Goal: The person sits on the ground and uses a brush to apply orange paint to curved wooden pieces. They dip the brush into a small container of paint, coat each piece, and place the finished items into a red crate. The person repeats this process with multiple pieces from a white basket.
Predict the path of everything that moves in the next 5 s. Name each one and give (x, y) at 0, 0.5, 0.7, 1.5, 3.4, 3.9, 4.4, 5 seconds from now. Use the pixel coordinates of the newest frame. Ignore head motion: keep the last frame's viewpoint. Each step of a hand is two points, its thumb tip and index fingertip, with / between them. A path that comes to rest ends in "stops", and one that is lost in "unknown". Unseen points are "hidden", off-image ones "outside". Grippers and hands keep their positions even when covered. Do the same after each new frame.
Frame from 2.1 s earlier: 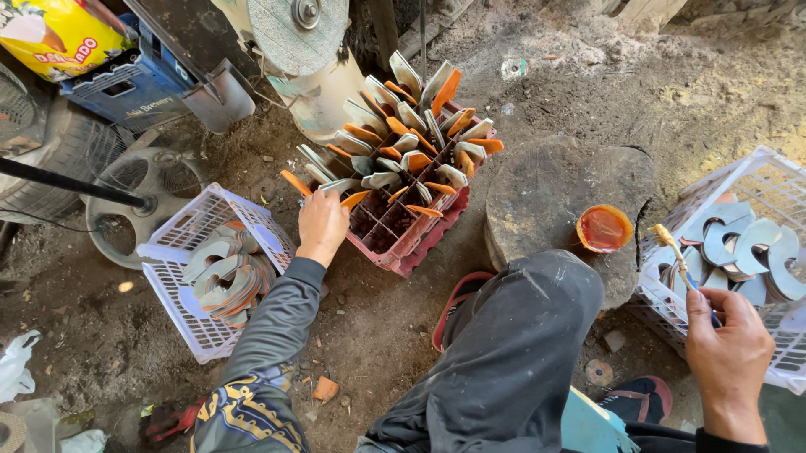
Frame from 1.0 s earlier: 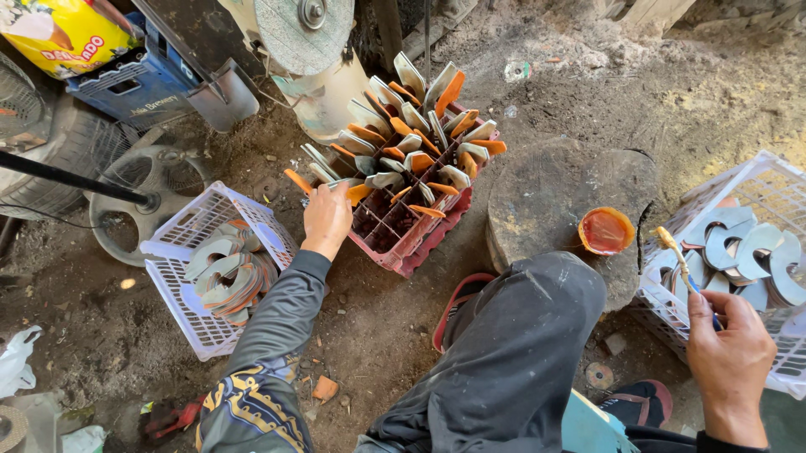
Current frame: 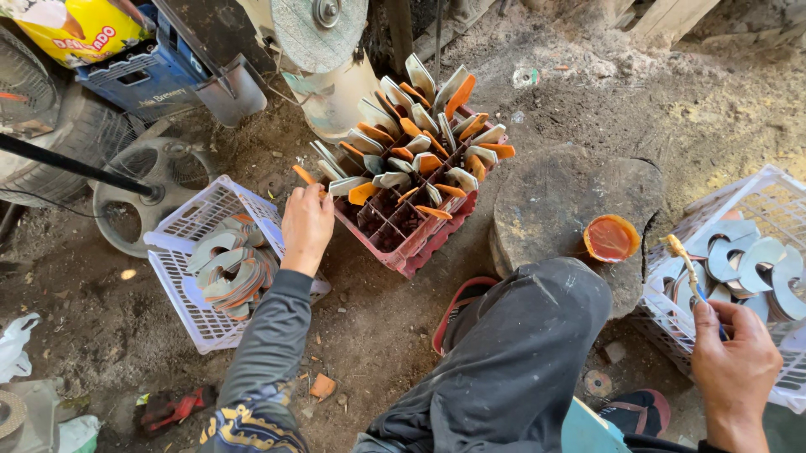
toothbrush used as a paintbrush: (695, 281) (714, 275) (727, 282) outside hidden hidden (717, 305) (690, 311)
left hand: (330, 196)/(320, 188) (472, 302)/(459, 261) (515, 297)/(502, 253) (706, 349)/(712, 313) (719, 385)/(720, 370) (695, 405)/(681, 388) (667, 393)/(657, 372) (656, 383)/(648, 365)
right hand: (705, 312)/(712, 318) (727, 311)/(717, 316) (741, 319)/(724, 325) outside/(802, 362) unknown

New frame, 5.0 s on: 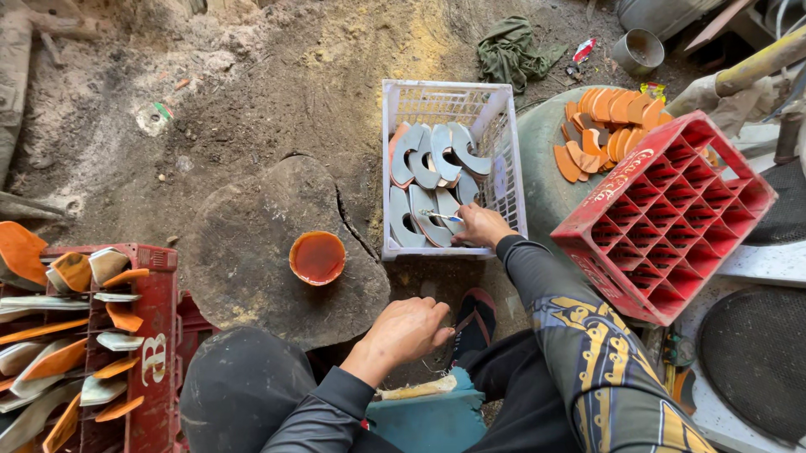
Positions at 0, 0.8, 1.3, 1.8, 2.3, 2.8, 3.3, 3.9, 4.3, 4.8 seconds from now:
toothbrush used as a paintbrush: (443, 218) (458, 154) (468, 156) (457, 154) (474, 142) (556, 144) (506, 255) (657, 248) (651, 305) outside
long gray curved piece: (442, 151) (440, 147) (442, 144) (440, 146) (451, 137) (509, 124) (424, 247) (599, 254) (683, 275) outside
tan curved wooden piece: hidden hidden hidden hidden hidden (510, 158) (449, 251) (443, 264) (460, 240) (508, 244)
left hand: (447, 333)/(434, 321) (446, 327)/(435, 315) (446, 325)/(435, 314) (446, 325)/(433, 314) (445, 322)/(433, 312) (453, 291)/(444, 281) (430, 260)/(449, 254) (452, 271)/(462, 271) (465, 294)/(466, 260) (516, 284)/(515, 253)
right hand: (451, 242)/(461, 216) (444, 168)/(454, 173) (455, 167)/(459, 171) (449, 171)/(459, 171) (460, 153)/(470, 152) (530, 149)/(535, 145) (475, 285)/(472, 273) (605, 260)/(608, 257) (672, 321)/(676, 309) (774, 348)/(772, 356)

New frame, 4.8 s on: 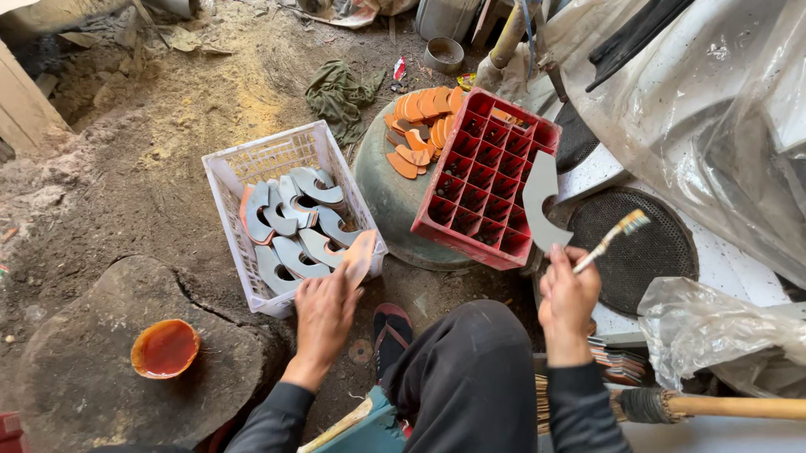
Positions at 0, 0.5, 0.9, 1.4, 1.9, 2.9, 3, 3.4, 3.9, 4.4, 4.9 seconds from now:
toothbrush used as a paintbrush: (604, 244) (588, 297) (593, 287) (591, 298) hidden hidden hidden hidden hidden hidden hidden
long gray curved piece: (539, 205) (504, 234) (501, 231) (498, 242) (490, 250) (491, 254) (491, 254) (490, 257) (489, 257) stops
tan curved wooden piece: (359, 257) (431, 200) (436, 198) (422, 210) stops
gray curved piece: hidden hidden hidden hidden hidden (256, 199) (257, 199) (254, 199) (272, 192) stops
left hand: (356, 290)/(343, 264) (422, 206)/(416, 194) (428, 206)/(408, 191) (282, 213)/(276, 218) (273, 215)/(267, 221) (283, 211)/(267, 218) (280, 212)/(268, 218) (277, 210)/(265, 217) (296, 202)/(292, 201) (278, 205)/(268, 209) (281, 210)/(272, 216)
right hand: (557, 248)/(559, 254) (532, 288)/(529, 291) (531, 283)/(534, 288) (532, 294)/(529, 292) (528, 291)/(515, 284) (531, 290)/(523, 289) (533, 291)/(526, 289) (535, 293)/(528, 290) (538, 294)/(535, 291) stops

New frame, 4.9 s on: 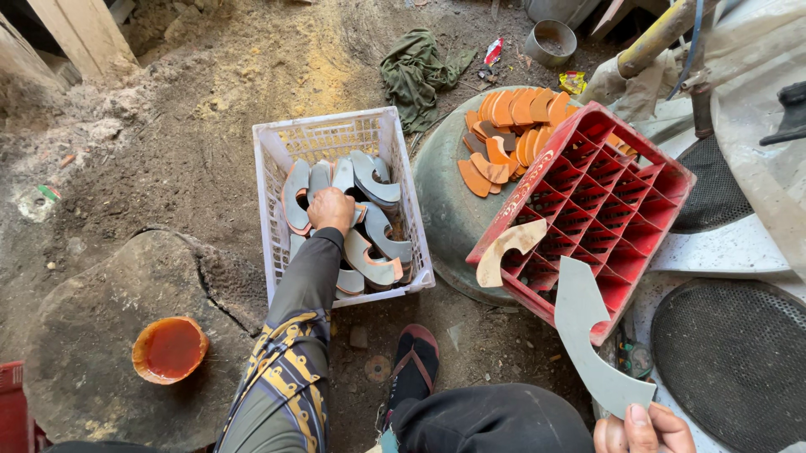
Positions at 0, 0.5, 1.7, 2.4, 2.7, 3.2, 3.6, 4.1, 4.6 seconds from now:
toothbrush used as a paintbrush: hidden hidden outside outside outside outside outside (352, 369) (374, 389)
long gray curved piece: (578, 335) (578, 335) (564, 354) (529, 367) outside outside outside (214, 350) (248, 351)
gray curved piece: (341, 176) (338, 171) (315, 353) outside (418, 452) (304, 415) (259, 405) (178, 378) (222, 345)
left hand: (345, 196)/(333, 199) (346, 188)/(330, 195) (334, 398)/(342, 366) outside outside/(397, 439) (323, 449)/(292, 434) (245, 425)/(270, 433) (159, 387)/(176, 346) (181, 364)/(223, 347)
right hand: (641, 407)/(635, 397) (643, 406)/(630, 396) (630, 428)/(627, 425) (593, 436)/(592, 435) outside outside outside (305, 395)/(307, 388) (330, 407)/(333, 396)

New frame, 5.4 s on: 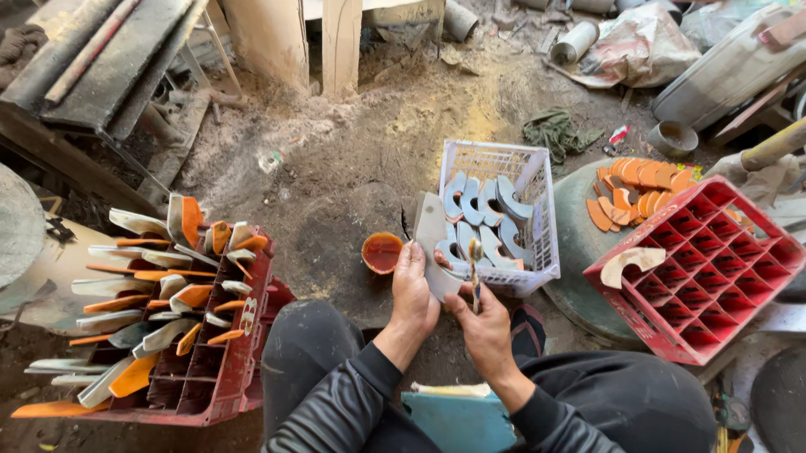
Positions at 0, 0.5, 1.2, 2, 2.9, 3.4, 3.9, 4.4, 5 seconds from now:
toothbrush used as a paintbrush: (475, 274) (502, 258) (539, 240) (543, 234) (522, 241) (515, 229) (481, 224) (405, 247) (408, 240)
long gray curved piece: (429, 243) (453, 237) (492, 254) (501, 262) (487, 256) (482, 252) (427, 232) (324, 183) (321, 187)
gray curved piece: (422, 239) (442, 230) (492, 258) (501, 265) (489, 259) (485, 255) (428, 234) (321, 184) (319, 188)
left hand: (414, 243)/(428, 244) (444, 254)/(465, 241) (483, 295)/(476, 274) (490, 305)/(482, 277) (482, 299)/(472, 272) (486, 292)/(469, 272) (432, 258)/(424, 253) (342, 217)/(337, 212) (338, 215)/(340, 212)
right hand: (453, 295)/(455, 288) (485, 282)/(475, 289) (515, 256)/(503, 246) (524, 253)/(502, 244) (507, 239)/(491, 244) (498, 236)/(487, 237) (493, 233)/(490, 237) (424, 252)/(431, 249) (425, 239)/(433, 234)

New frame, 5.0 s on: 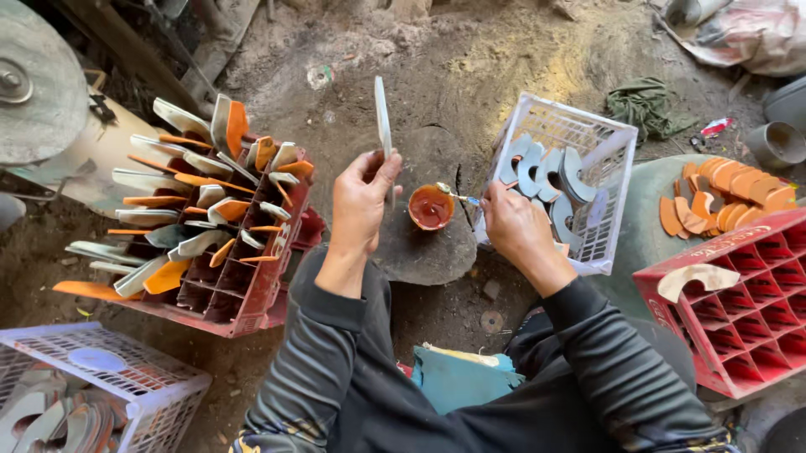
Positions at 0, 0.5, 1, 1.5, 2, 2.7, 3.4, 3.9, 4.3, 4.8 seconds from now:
toothbrush used as a paintbrush: (463, 199) (468, 194) (474, 196) (466, 187) (467, 204) (480, 178) (466, 209) (481, 184) (494, 181) (487, 205)
long gray curved piece: (383, 120) (393, 132) (384, 134) (378, 139) (384, 153) (384, 167) (378, 171) (384, 174) (401, 186) (447, 204)
gray curved piece: (380, 120) (391, 132) (382, 133) (374, 139) (381, 153) (384, 167) (378, 171) (384, 174) (401, 186) (447, 204)
left hand: (396, 157)/(398, 153) (405, 173)/(403, 165) (399, 168)/(397, 154) (392, 181)/(388, 169) (391, 186)/(394, 180) (371, 177)/(394, 178) (359, 180)/(386, 181) (368, 191)/(391, 188) (381, 192)/(406, 194) (423, 204)/(452, 215)
right hand: (484, 202)/(494, 197) (485, 208)/(498, 216) (491, 196)/(504, 208) (486, 200)/(497, 211) (493, 211)/(498, 220) (506, 195)/(502, 204) (488, 212)/(483, 229) (501, 204)/(491, 218) (513, 201)/(497, 217) (510, 231)/(513, 228)

